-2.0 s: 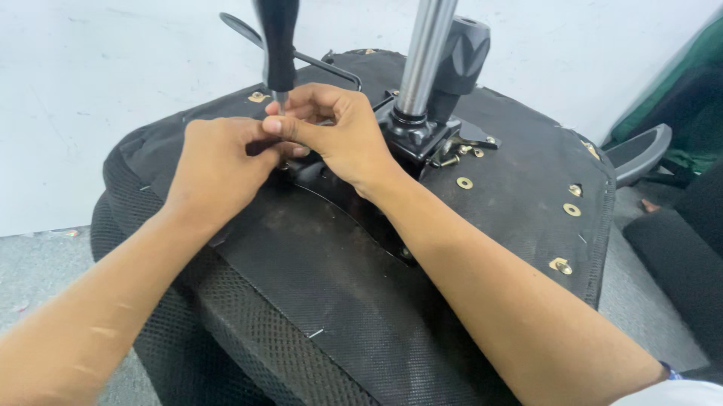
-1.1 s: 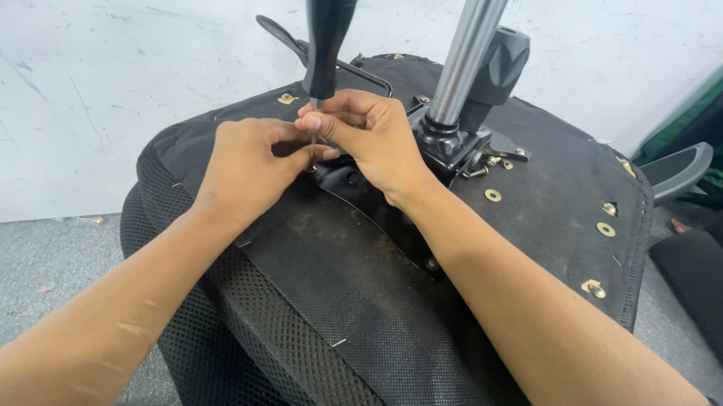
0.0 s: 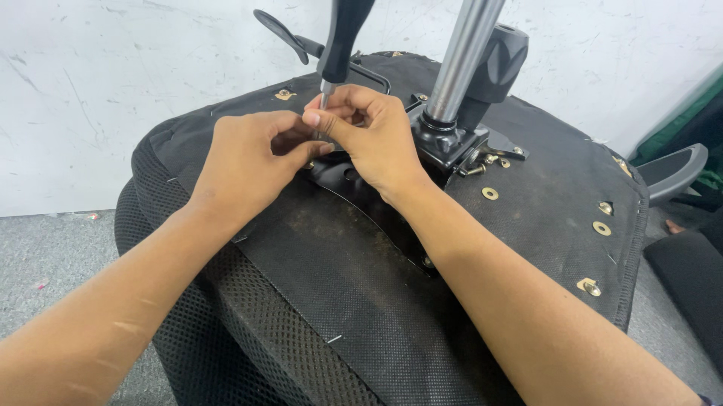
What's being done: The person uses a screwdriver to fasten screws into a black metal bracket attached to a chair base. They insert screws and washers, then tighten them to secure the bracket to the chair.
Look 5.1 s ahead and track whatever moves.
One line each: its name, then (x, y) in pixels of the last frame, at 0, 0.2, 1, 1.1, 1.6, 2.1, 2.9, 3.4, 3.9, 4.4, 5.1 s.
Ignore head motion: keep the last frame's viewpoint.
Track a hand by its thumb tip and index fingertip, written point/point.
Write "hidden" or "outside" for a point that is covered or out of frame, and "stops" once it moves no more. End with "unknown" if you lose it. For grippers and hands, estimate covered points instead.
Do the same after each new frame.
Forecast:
black-handled screwdriver: (337, 54) (330, 56) (312, 56) (311, 58) (314, 54) (319, 56) (318, 50) (319, 52) (323, 51) (322, 47) (303, 49)
left hand: (319, 143)/(314, 132) (314, 144)/(313, 133) (317, 136)/(310, 131) (317, 137)/(308, 135) (301, 139)/(311, 138) (301, 140)/(316, 141) (318, 138)/(313, 137) (312, 140)/(309, 141) (300, 144)/(310, 139) (308, 135)/(308, 146) (314, 135)/(303, 133)
right hand: (309, 114)/(308, 107) (305, 120)/(312, 116) (306, 116)/(307, 109) (304, 116)/(309, 111) (309, 110)/(295, 104) (307, 115)/(306, 109) (309, 93)/(301, 71) (301, 95)/(314, 96) (303, 92)/(322, 90) (311, 55)/(295, 50) (279, 69)/(299, 42)

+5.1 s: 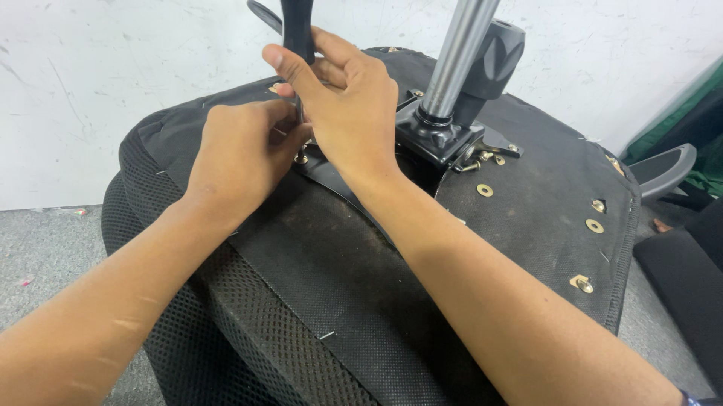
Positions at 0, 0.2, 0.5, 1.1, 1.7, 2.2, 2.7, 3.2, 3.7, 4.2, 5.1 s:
black-handled screwdriver: (297, 38) (294, 39) (290, 42) (295, 49) (281, 48) (286, 47) (290, 45) (295, 45) (299, 50) (299, 43) (315, 50)
left hand: (307, 128)/(296, 126) (309, 128)/(286, 139) (309, 126)/(292, 135) (301, 133)/(297, 129) (284, 134)/(290, 135) (304, 133)/(282, 125) (292, 137)/(290, 135) (291, 137)/(293, 139) (296, 140)/(282, 145) (310, 128)/(301, 143) (296, 142)/(288, 140)
right hand: (271, 58)/(292, 32) (289, 50)/(284, 28) (298, 71)/(278, 39) (284, 86)/(278, 81) (278, 97)/(279, 81) (271, 95)/(284, 82) (274, 68)/(274, 33) (277, 53)/(266, 52) (265, 60)/(280, 43) (295, 50)/(257, 25) (289, 52)/(291, 39)

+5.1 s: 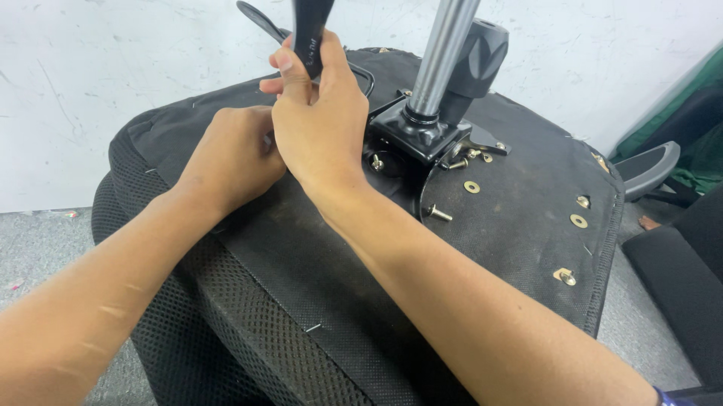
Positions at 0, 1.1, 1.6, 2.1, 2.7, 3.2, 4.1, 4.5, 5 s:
black-handled screwdriver: (307, 50) (551, 126) (494, 162) (485, 169) (480, 176) (484, 177) (486, 177) (485, 177) (511, 177)
left hand: (289, 140)/(281, 138) (309, 165)/(301, 154) (423, 249)/(377, 161) (411, 232)/(377, 162) (395, 228)/(377, 164) (388, 221)/(379, 163) (376, 194)/(357, 170) (404, 242)/(392, 190) (410, 260)/(406, 215)
right hand: (281, 51)/(284, 39) (519, 102)/(527, 121) (450, 160)/(452, 168) (435, 177)/(444, 185) (440, 218)/(462, 201) (442, 200)/(460, 200) (448, 196)/(462, 197) (445, 198)/(463, 198) (455, 195)/(477, 193)

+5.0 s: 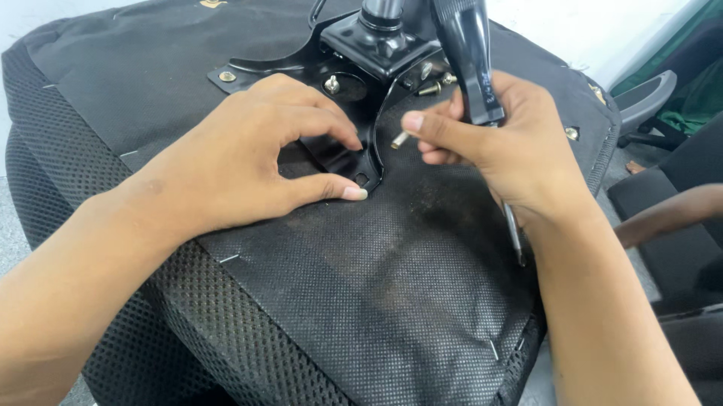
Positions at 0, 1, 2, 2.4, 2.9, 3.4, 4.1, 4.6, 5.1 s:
black-handled screwdriver: (480, 96) (476, 55) (469, 56) (471, 60) (476, 60) (497, 67) outside outside outside
brass-coloured screw: (227, 77) (227, 77) (227, 77) (227, 77) (227, 77) (227, 77) (227, 77) (227, 77) (212, 81)
brass-coloured screw: (401, 138) (364, 155) (364, 165) (367, 171) (374, 140) (409, 151) (409, 151) hidden hidden
left hand: (355, 202)/(353, 149) (364, 166)/(377, 154) (357, 164)/(364, 161) (352, 168)/(368, 164) (377, 130)/(368, 118) (384, 116)/(383, 80) (232, 87)/(217, 60) (223, 35)/(225, 29) (220, 34)/(222, 27)
right hand: (413, 121)/(440, 121) (497, 4)/(457, 57) (505, 4)/(465, 53) (507, 9)/(468, 54) (509, 20)/(474, 56) (528, 32)/(488, 70) outside outside outside

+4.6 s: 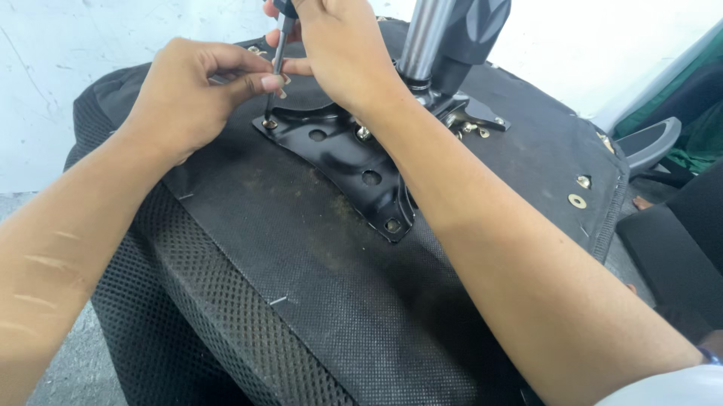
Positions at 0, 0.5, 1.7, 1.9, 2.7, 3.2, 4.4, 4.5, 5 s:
black-handled screwdriver: (286, 7) outside outside outside outside outside outside outside outside
brass-coloured screw: (269, 124) (265, 122) (259, 112) stops
left hand: (274, 81)/(274, 75) (272, 81)/(272, 74) (272, 87)/(270, 85) (276, 87)/(274, 91) (283, 93)/(261, 105) (283, 92)/(270, 102) (278, 86)/(287, 96) (281, 90)/(281, 104) (286, 97)/(272, 104)
right hand: outside/(276, 4) outside outside outside outside outside outside outside outside

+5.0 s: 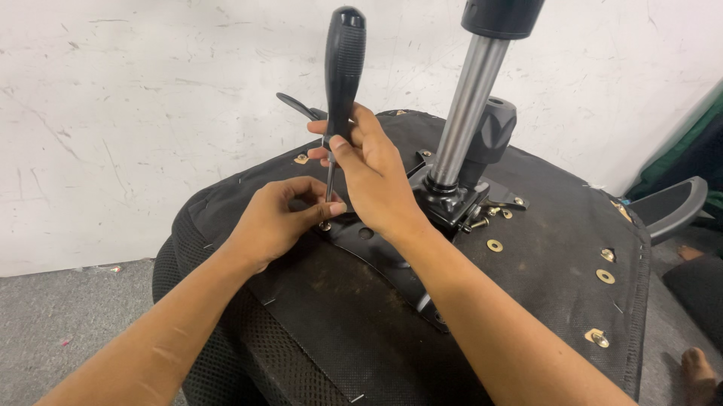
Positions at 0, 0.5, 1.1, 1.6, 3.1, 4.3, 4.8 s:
black-handled screwdriver: (338, 123) (348, 136) (330, 131) (328, 124) (340, 124) (360, 133) (365, 147)
left hand: (342, 210)/(331, 213) (341, 217)/(324, 217) (347, 211)/(335, 223) (331, 196)/(340, 201) (331, 200)/(339, 200) (335, 208)/(338, 210) (335, 211)/(326, 214)
right hand: (336, 136)/(332, 105) (309, 142)/(327, 116) (302, 165)/(333, 136) (312, 163)/(319, 133) (330, 167)/(331, 135) (332, 159)/(333, 137) (325, 170)/(343, 157)

